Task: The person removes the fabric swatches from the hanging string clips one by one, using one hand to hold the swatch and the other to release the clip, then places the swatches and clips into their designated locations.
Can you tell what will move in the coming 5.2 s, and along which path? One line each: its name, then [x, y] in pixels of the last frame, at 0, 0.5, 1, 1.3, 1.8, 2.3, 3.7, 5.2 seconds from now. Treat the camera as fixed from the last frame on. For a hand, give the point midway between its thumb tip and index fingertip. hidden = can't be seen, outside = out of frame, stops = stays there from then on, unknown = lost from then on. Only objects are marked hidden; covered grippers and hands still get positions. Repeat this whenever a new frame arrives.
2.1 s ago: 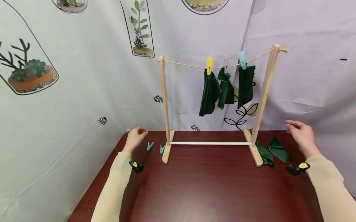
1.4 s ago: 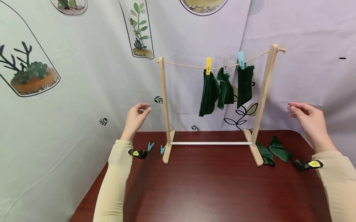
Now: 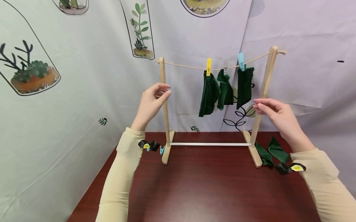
left hand: [168, 88] [175, 85] [180, 78] [182, 72] [187, 62] [194, 57] [209, 61] [214, 62]
right hand: [255, 103] [244, 105] [238, 105] [234, 105] [229, 105] [226, 105] [217, 93] [216, 93]

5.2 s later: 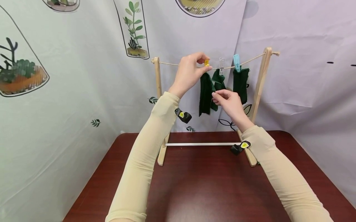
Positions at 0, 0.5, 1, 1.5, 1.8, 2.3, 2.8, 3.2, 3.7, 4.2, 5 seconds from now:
yellow clothespin: [207, 64] [207, 61] [205, 62] [198, 65] [193, 70] [182, 75] [164, 79] [151, 83] [139, 91] [134, 99] [132, 120]
dark green fabric swatch: [207, 94] [213, 111] [215, 114] [218, 116] [219, 117] [224, 119] [234, 121] [244, 122] [260, 121] [273, 121] [297, 135]
left hand: [210, 62] [210, 60] [208, 60] [201, 65] [195, 68] [184, 72] [164, 75] [150, 79] [137, 86] [132, 96] [130, 117]
right hand: [211, 93] [212, 95] [215, 98] [218, 100] [221, 102] [226, 103] [237, 105] [250, 104] [267, 104] [282, 107] [310, 116]

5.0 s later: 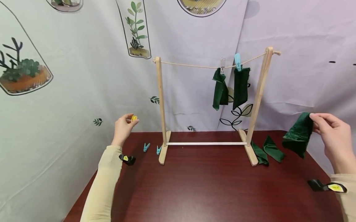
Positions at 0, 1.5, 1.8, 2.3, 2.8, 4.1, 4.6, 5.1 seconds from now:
yellow clothespin: [134, 119] [135, 140] [137, 142] [140, 143] [141, 145] stops
dark green fabric swatch: [299, 135] hidden [302, 175] [296, 175] [294, 175] [294, 175] [293, 174] [291, 173]
left hand: [132, 116] [131, 140] [133, 142] [137, 145] stops

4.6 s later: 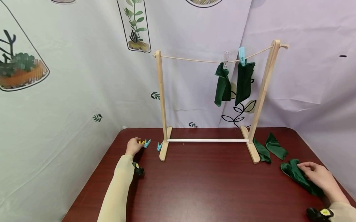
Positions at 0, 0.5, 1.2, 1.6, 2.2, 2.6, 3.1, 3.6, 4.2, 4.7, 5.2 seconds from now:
left hand: [138, 143] [136, 143] [147, 125] [148, 106] [157, 79] [155, 64] [172, 56] [198, 54] [222, 55] [226, 54] [228, 54]

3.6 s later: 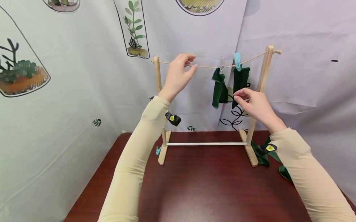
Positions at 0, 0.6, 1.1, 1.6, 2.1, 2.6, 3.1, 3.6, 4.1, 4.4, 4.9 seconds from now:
clear clothespin: [222, 65] [222, 65] [222, 65] [222, 66] [222, 67] [222, 67] [223, 68] [222, 68] [223, 63] [219, 55] [207, 59]
dark green fabric swatch: [220, 88] [220, 88] [220, 88] [220, 88] [220, 88] [222, 93] [219, 94] [222, 99] [225, 102] [223, 106] [230, 114]
left hand: [194, 59] [217, 60] [222, 59] [223, 59] [224, 60] [225, 61] [225, 62] [224, 63] [223, 57] [220, 49] [208, 57]
right hand: [234, 96] [227, 94] [227, 89] [228, 86] [228, 82] [224, 79] [224, 78] [223, 80] [223, 86] [223, 89] [230, 96]

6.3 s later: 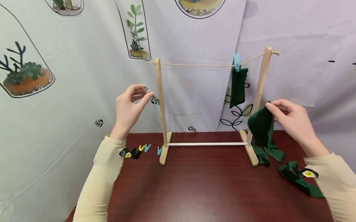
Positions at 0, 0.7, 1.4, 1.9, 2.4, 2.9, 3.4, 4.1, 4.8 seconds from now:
clear clothespin: [149, 93] [144, 115] [140, 139] [142, 151] [148, 157] [151, 158] [153, 161] stops
dark green fabric swatch: [261, 126] [277, 143] [291, 171] [293, 186] [290, 192] [287, 195] stops
left hand: [147, 91] [142, 113] [137, 136] [139, 148] [145, 154] [150, 156] [152, 159] stops
right hand: [268, 107] [288, 125] [299, 154] [301, 169] [292, 171] [279, 175] [278, 177] stops

